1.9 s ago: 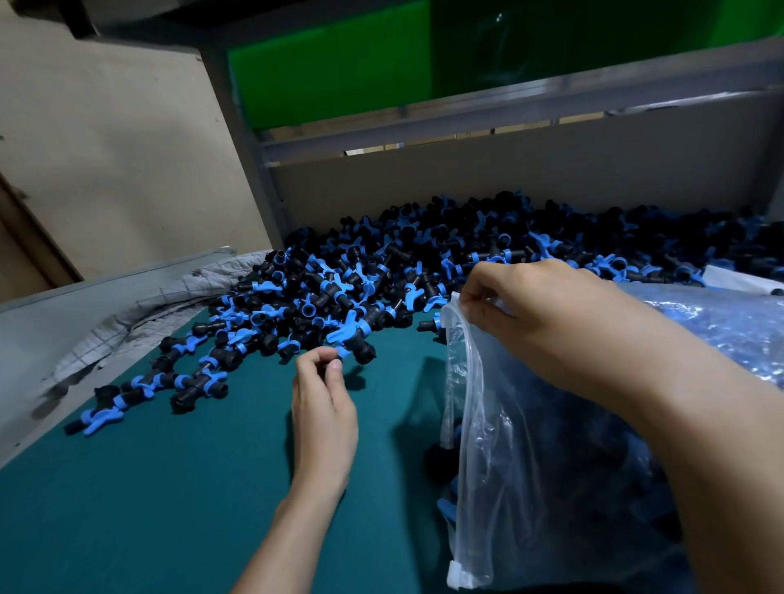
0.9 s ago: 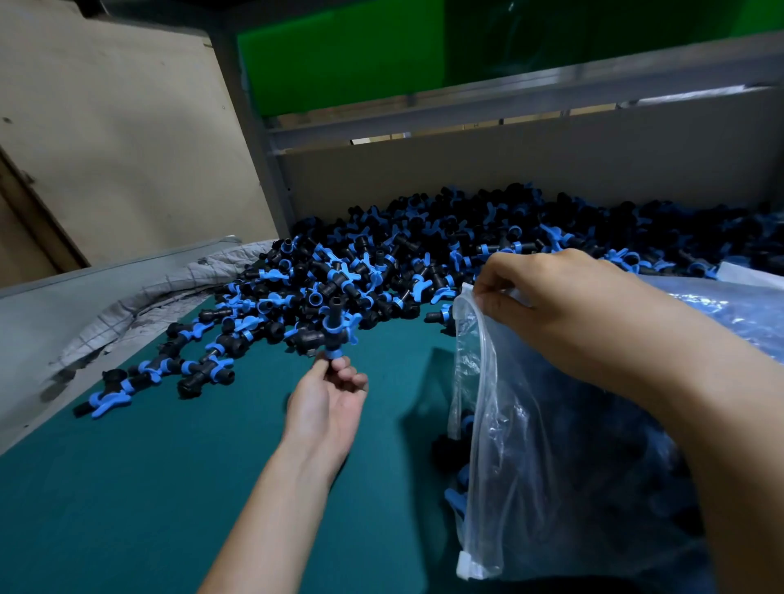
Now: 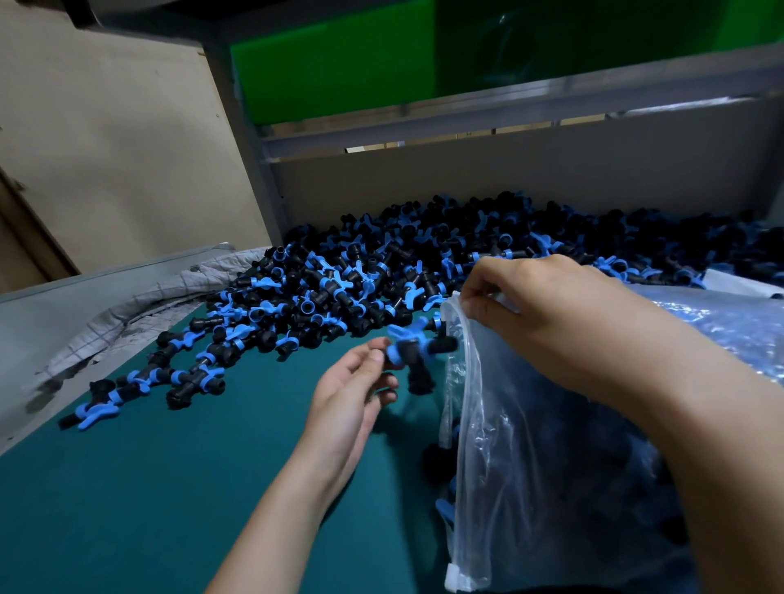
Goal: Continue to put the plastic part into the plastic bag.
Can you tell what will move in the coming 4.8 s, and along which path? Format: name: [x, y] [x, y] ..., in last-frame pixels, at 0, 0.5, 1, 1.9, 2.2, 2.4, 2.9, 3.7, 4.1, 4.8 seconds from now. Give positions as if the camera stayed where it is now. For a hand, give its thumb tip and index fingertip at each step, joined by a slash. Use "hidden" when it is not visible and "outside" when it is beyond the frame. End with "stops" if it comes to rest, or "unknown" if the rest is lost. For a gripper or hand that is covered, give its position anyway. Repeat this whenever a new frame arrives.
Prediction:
clear plastic zip bag of parts: [588, 447] [625, 447] [611, 444] [603, 439] [601, 441] [603, 441] [596, 445] [581, 440] stops
black and blue plastic valve: hidden hidden hidden hidden [332, 322] [335, 326] [337, 339] [319, 330] [304, 333] [338, 334]
right hand: [462, 291]/[466, 305] [484, 277]/[477, 287] [477, 284]/[470, 292] [468, 294]/[469, 306] [469, 294]/[469, 307] [469, 295]/[471, 309] [469, 297]/[476, 313] stops

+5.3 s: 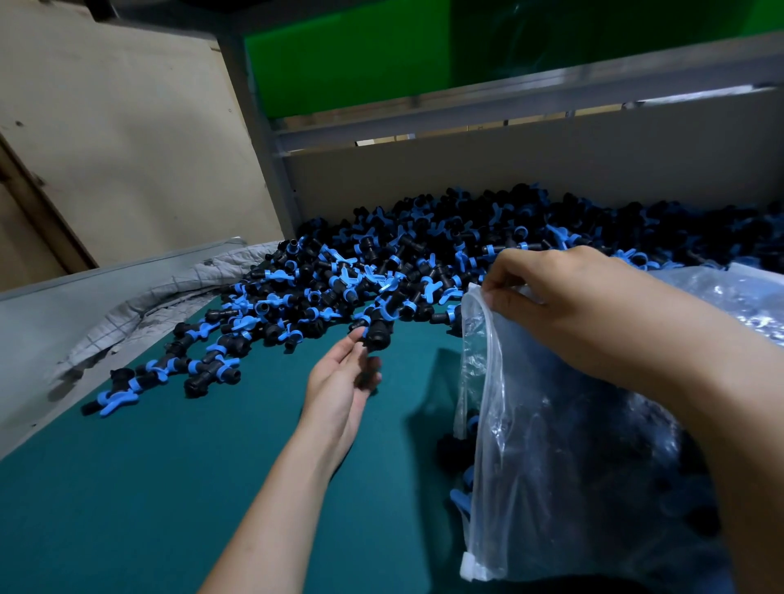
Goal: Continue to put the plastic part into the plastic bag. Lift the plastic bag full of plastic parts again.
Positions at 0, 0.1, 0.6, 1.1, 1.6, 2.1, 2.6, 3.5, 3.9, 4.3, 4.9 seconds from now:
clear plastic zip bag of parts: [603, 435] [603, 433] [631, 429] [629, 435] [679, 451] [712, 426] [735, 433] [567, 225] [574, 202] [531, 196] [473, 199]
black and blue plastic valve: [376, 328] [410, 333] [446, 346] hidden hidden hidden hidden hidden hidden hidden hidden
left hand: [364, 349]/[366, 332] [387, 346]/[392, 329] [416, 361]/[421, 336] [501, 368]/[523, 346] [464, 441]/[477, 426] [430, 422]/[437, 416] [440, 328]/[433, 336] outside outside outside outside
right hand: [483, 286]/[489, 303] [482, 283]/[485, 296] [488, 253]/[493, 261] [490, 289]/[489, 297] [465, 263]/[464, 267] [509, 320]/[513, 295] [540, 206]/[545, 228] outside outside outside outside

